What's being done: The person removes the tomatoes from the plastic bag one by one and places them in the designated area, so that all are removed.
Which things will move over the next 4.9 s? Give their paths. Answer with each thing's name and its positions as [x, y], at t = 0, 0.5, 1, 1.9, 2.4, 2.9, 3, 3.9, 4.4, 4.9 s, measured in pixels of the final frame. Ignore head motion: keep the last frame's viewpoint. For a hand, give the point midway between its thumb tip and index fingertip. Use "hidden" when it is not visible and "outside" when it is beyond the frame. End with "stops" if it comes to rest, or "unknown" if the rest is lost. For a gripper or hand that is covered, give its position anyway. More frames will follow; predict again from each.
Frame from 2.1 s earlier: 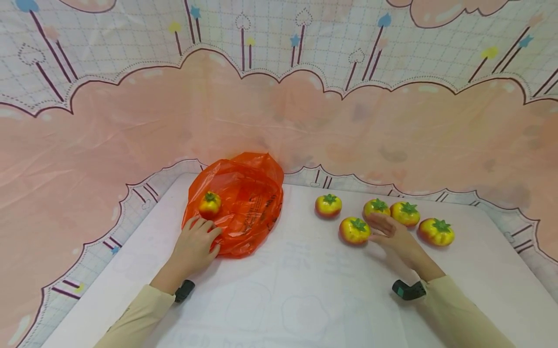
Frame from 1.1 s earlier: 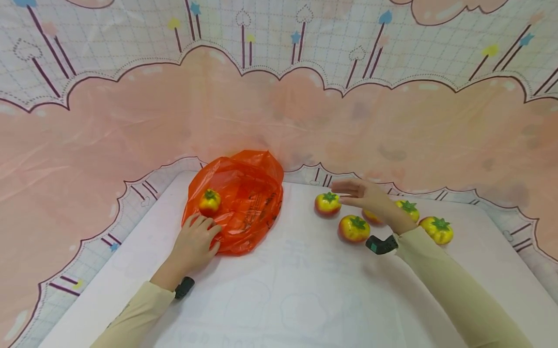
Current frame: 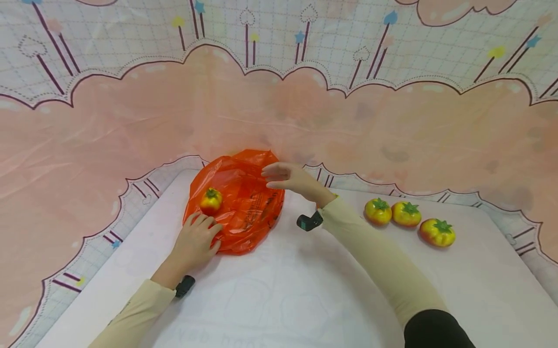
yellow-red tomato with green stem: [211, 201] [211, 201] [211, 201] [211, 201] [211, 200] [211, 199] [211, 199] [212, 201] [219, 198] [222, 192]
right hand: [259, 179] [233, 181] [216, 186] [212, 191] [211, 195] [210, 197] [209, 198] [209, 199] [217, 197] [220, 191]

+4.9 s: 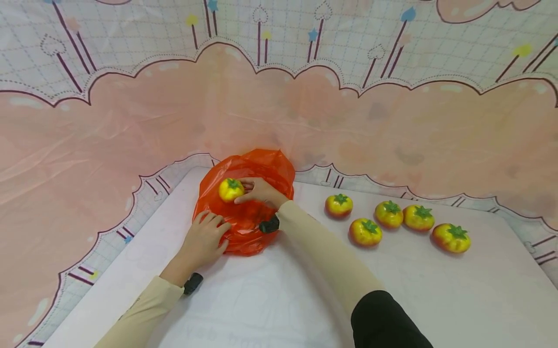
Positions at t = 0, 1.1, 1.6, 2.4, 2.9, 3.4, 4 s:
yellow-red tomato with green stem: [231, 190] [244, 195] [270, 206] [323, 229] [358, 229] [389, 230] [406, 232]
right hand: [229, 190] [243, 194] [268, 204] [320, 225] [355, 225] [388, 228] [404, 230]

